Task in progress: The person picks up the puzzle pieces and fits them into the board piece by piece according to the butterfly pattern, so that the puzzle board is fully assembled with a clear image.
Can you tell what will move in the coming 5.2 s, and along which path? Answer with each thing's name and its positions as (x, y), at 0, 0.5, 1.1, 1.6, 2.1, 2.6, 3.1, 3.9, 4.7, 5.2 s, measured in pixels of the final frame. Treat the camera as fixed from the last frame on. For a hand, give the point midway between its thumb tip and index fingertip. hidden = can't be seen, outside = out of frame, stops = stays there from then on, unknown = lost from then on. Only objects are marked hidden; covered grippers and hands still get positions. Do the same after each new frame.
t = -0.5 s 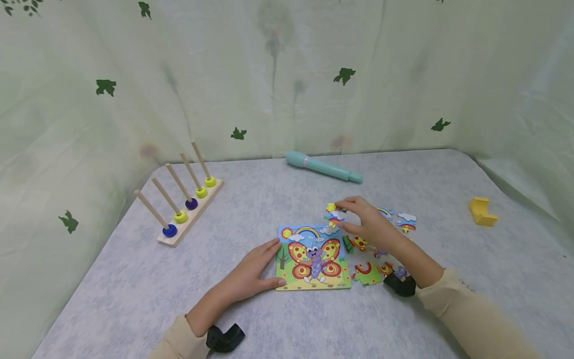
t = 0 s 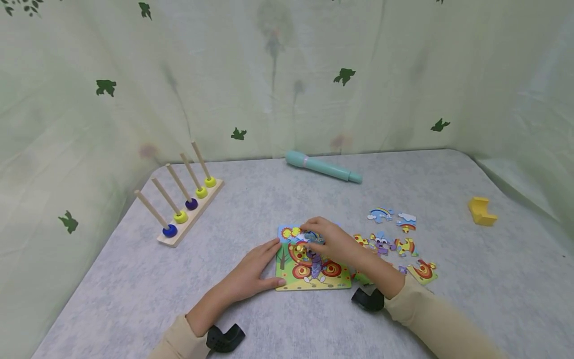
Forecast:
rainbow puzzle piece: (380, 214) (380, 214) (380, 214) (380, 214) (380, 214) (380, 214) (378, 215) (380, 215) (358, 210) (309, 231)
right hand: (293, 237) (288, 242) (283, 236) (284, 238) (324, 216) (371, 208) (378, 217) (375, 219) (354, 214) (307, 231)

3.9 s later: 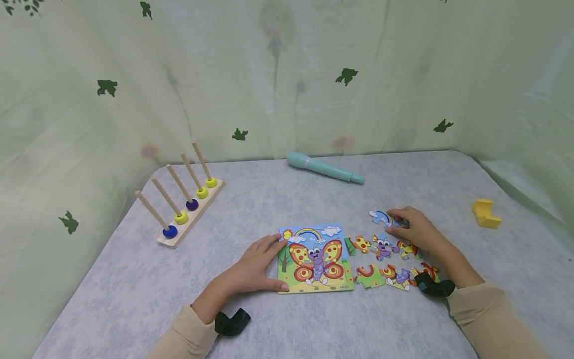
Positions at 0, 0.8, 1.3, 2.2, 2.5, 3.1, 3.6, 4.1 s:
rainbow puzzle piece: (383, 217) (361, 212) (311, 232) stops
right hand: (378, 220) (356, 215) (308, 233) (305, 238) (305, 238) (321, 224) (391, 210) (402, 222)

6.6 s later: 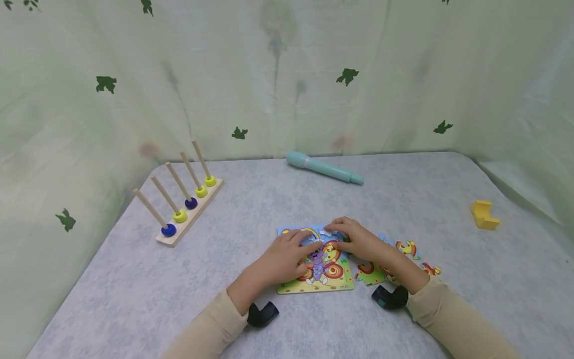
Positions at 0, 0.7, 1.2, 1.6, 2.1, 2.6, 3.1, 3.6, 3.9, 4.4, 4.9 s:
tree and wing puzzle piece: (357, 244) (357, 244) (357, 244) (357, 244) (357, 244) (359, 245) (357, 236) (314, 248) (296, 256) stops
left hand: (307, 252) (302, 251) (278, 263) (277, 265) unknown
right hand: (320, 237) (315, 239) (314, 240) (323, 230) (345, 236) (347, 246) (344, 236) (302, 248) (288, 256) stops

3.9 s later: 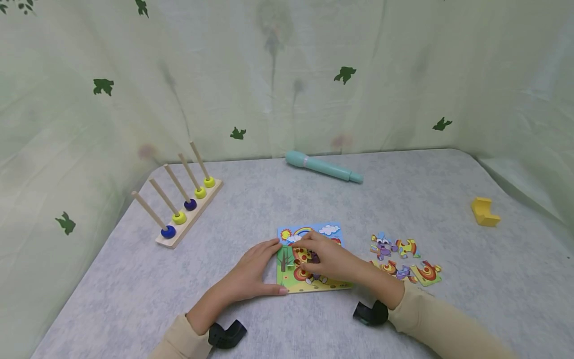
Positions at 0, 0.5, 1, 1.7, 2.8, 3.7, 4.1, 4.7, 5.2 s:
butterfly face puzzle piece: (383, 246) (383, 246) (383, 246) hidden (383, 247) (382, 244) (370, 245) (315, 254) (313, 252)
right hand: (287, 256) (282, 257) (286, 255) (331, 238) (370, 243) (368, 239) (360, 237) (308, 242) (303, 246)

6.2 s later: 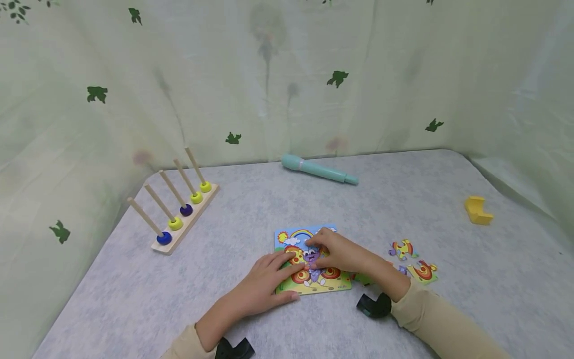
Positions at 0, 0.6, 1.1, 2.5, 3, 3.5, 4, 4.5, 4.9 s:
yellow spotted wing puzzle piece: (402, 249) (402, 249) (402, 249) (359, 232) (330, 253) stops
right hand: (300, 255) (310, 246) (380, 235) (344, 233) (314, 254) (310, 256) (310, 255) (316, 255) (315, 255)

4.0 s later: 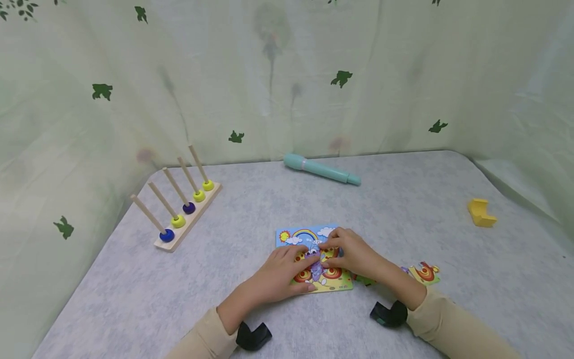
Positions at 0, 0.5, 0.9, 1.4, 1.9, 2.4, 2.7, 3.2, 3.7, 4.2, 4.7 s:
grass and red wing puzzle piece: (363, 279) (363, 279) (363, 279) (363, 279) (363, 279) (369, 272) (371, 272) (372, 269) (365, 269) (315, 263) (298, 275)
left hand: (310, 270) (306, 270) (277, 269) unknown
right hand: (312, 255) (318, 254) (317, 255) (322, 247) (349, 258) (352, 274) (354, 276) (355, 270) (353, 270) (308, 262) (289, 275)

